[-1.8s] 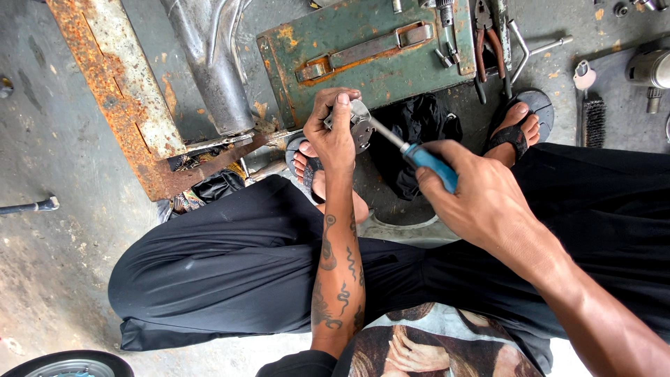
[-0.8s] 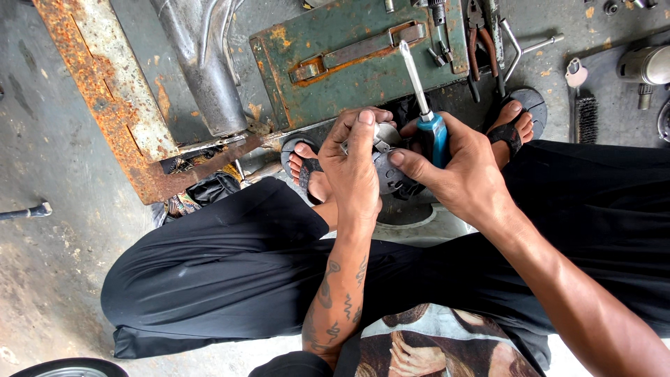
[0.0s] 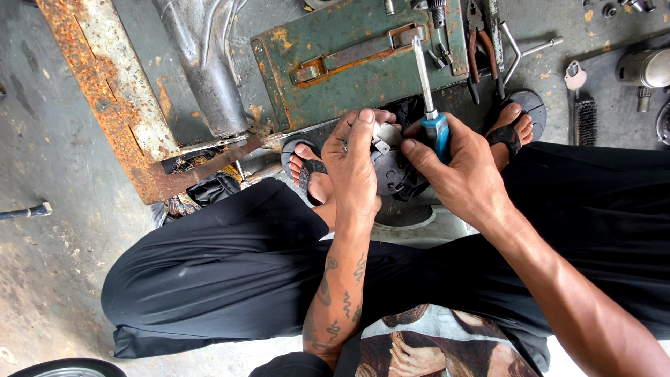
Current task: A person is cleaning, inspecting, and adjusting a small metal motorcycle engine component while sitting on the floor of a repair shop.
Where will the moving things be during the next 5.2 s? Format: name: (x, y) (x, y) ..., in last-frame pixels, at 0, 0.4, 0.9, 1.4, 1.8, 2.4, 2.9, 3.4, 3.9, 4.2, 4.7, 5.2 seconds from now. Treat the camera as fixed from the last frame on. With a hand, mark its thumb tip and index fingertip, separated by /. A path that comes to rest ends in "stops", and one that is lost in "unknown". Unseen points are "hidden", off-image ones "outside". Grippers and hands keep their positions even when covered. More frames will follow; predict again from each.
blue-handled screwdriver: (433, 121) (396, 161) (394, 169) (393, 174) (392, 156) (397, 143) (401, 144) (404, 146) (399, 147) (391, 145) (420, 151) (420, 187)
small metal engine component with spring and disc: (386, 158) (331, 133) (329, 134) (335, 133) (342, 114) (345, 99) (343, 95) (345, 96) (345, 101) (342, 99) (315, 136) (334, 197)
left hand: (373, 112)/(388, 118) (315, 100)/(327, 107) (324, 103)/(332, 109) (321, 104)/(337, 113) (325, 84)/(346, 97) (341, 72)/(360, 84) (353, 67)/(370, 84) (351, 68)/(368, 84) (348, 74)/(364, 89) (350, 74)/(364, 90) (328, 100)/(348, 91) (372, 176)/(378, 152)
right hand: (407, 140)/(410, 133) (396, 182)/(390, 138) (403, 183)/(390, 159) (401, 163)/(380, 179) (397, 138)/(404, 165) (402, 129)/(395, 151) (402, 130)/(405, 151) (393, 149)/(394, 140) (394, 156)/(400, 138) (392, 159)/(403, 129) (416, 162)/(398, 159) (429, 201)/(394, 191)

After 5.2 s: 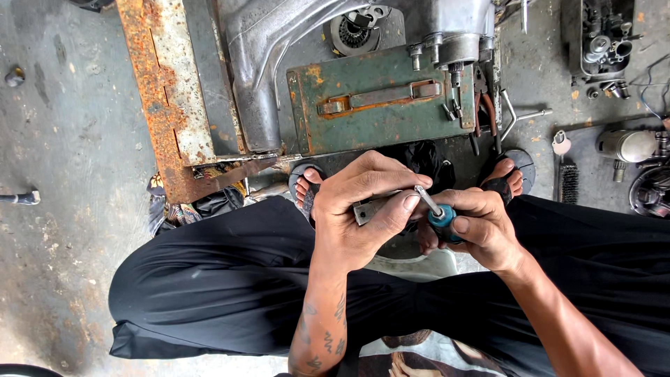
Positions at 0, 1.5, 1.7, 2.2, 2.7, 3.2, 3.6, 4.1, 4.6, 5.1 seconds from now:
blue-handled screwdriver: (441, 216) (441, 226) (435, 207) (453, 168) (450, 170) (451, 171) (423, 148) (425, 155) (429, 149) (436, 144)
small metal engine component with spring and disc: (379, 212) (395, 216) (383, 190) (387, 183) (395, 185) (397, 172) (378, 140) (374, 100) (377, 102) (398, 104)
left hand: (414, 198)/(422, 179) (409, 177)/(421, 179) (384, 145)/(399, 158) (364, 134)/(379, 144) (365, 140)/(389, 147) (400, 174)/(397, 133) (376, 125)/(367, 100) (387, 100)/(364, 71) (402, 108)/(353, 75) (399, 115)/(406, 100)
right hand: (450, 228)/(415, 218) (463, 226)/(414, 243) (452, 213)/(409, 228) (415, 189)/(431, 183) (425, 193)/(432, 185) (420, 188)/(429, 189) (402, 150)/(404, 159) (414, 160)/(414, 169) (419, 164)/(416, 152) (427, 161)/(432, 135)

